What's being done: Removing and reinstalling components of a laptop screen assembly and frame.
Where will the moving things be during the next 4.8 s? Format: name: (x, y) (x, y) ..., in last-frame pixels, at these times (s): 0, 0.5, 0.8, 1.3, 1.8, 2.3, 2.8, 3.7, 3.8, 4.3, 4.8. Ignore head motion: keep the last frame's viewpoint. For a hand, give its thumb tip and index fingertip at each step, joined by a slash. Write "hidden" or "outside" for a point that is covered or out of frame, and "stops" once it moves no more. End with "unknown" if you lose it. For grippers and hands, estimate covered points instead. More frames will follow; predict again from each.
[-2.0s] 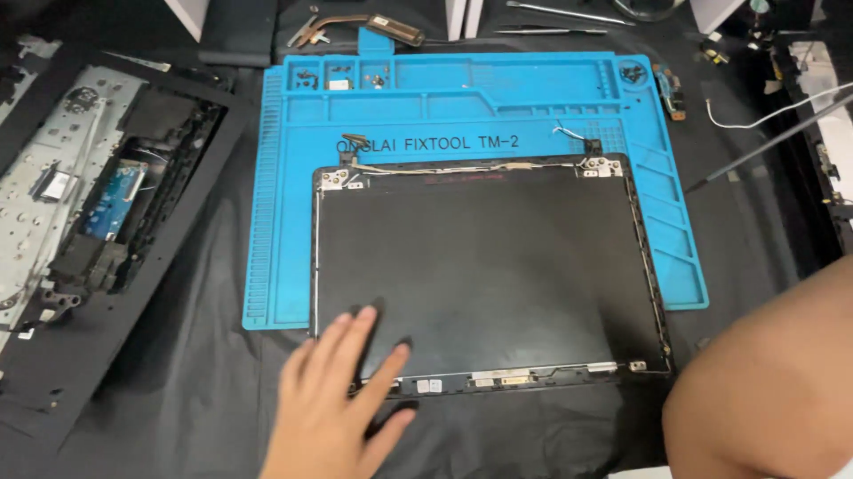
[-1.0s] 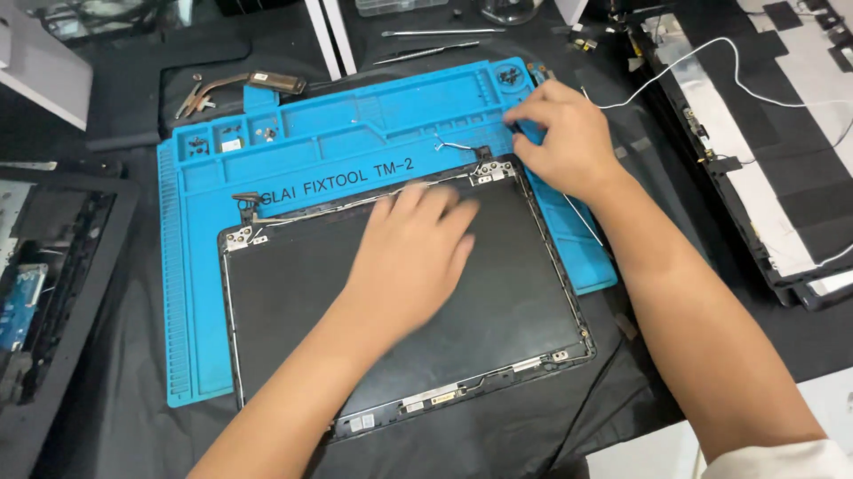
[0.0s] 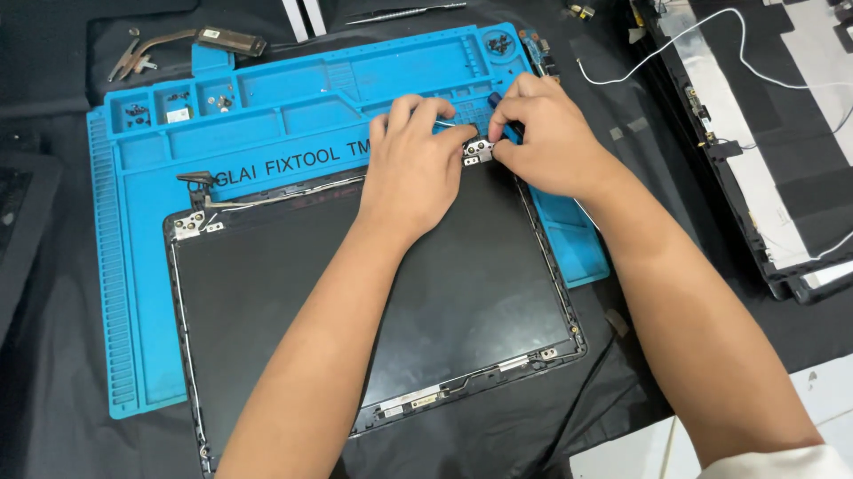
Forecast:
left hand: (458, 152)/(472, 135) (456, 158)/(472, 142) (458, 159)/(474, 142) (469, 165)/(469, 160) (481, 181)/(481, 176) (442, 144)/(447, 107) (447, 130)/(443, 132) (181, 182)/(170, 161) (189, 204)/(178, 180) (176, 204)/(180, 190) (241, 214)/(251, 199)
right hand: (500, 147)/(498, 140) (500, 150)/(498, 140) (496, 153)/(494, 143) (504, 155)/(500, 148) (504, 145)/(500, 136) (498, 168)/(492, 138) (500, 172)/(488, 150) (491, 164)/(484, 152) (490, 161)/(483, 152) (490, 153)/(482, 144) (489, 152)/(482, 143)

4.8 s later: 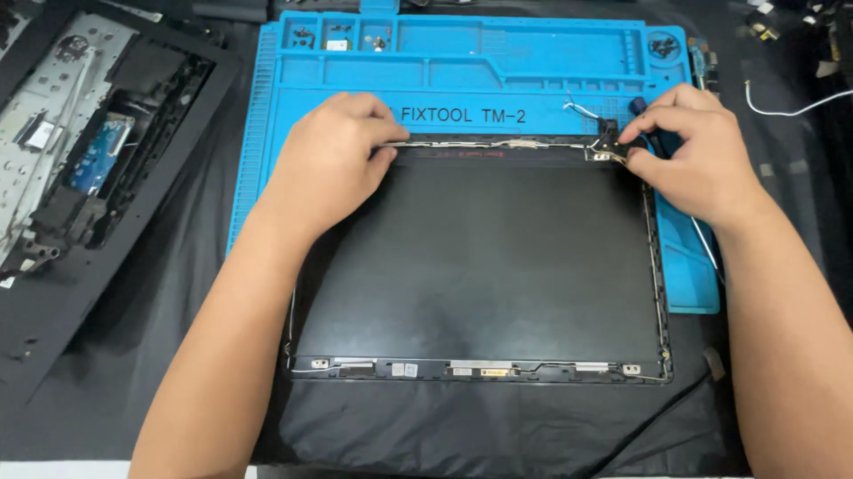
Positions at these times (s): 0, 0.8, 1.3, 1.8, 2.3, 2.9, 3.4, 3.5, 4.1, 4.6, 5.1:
metal laptop hinge bracket: (610, 144) (612, 142) (611, 142) (613, 141) (611, 140) (624, 143) (621, 149) (621, 152) (597, 155) stops
thin display cable with connector: (440, 144) (450, 142) (452, 141) (454, 141) (454, 142) (459, 141) (455, 146) (425, 148) stops
left hand: (388, 151)/(401, 139) (394, 152)/(397, 154) (399, 143)/(399, 137) (409, 141)/(408, 143) (421, 144)/(417, 148) (427, 143)/(423, 143) (423, 151)/(417, 151) (419, 161)/(414, 137) (377, 359)/(371, 302) (370, 366)/(368, 353) (356, 345)/(355, 333)
right hand: (636, 153)/(631, 142) (634, 147)/(633, 138) (632, 148)/(631, 141) (632, 149)/(630, 140) (621, 150)/(630, 142) (603, 171)/(631, 146) (601, 176)/(624, 146) (595, 182)/(615, 145) (578, 188)/(586, 152) (546, 220)/(553, 178) (496, 365)/(460, 285)

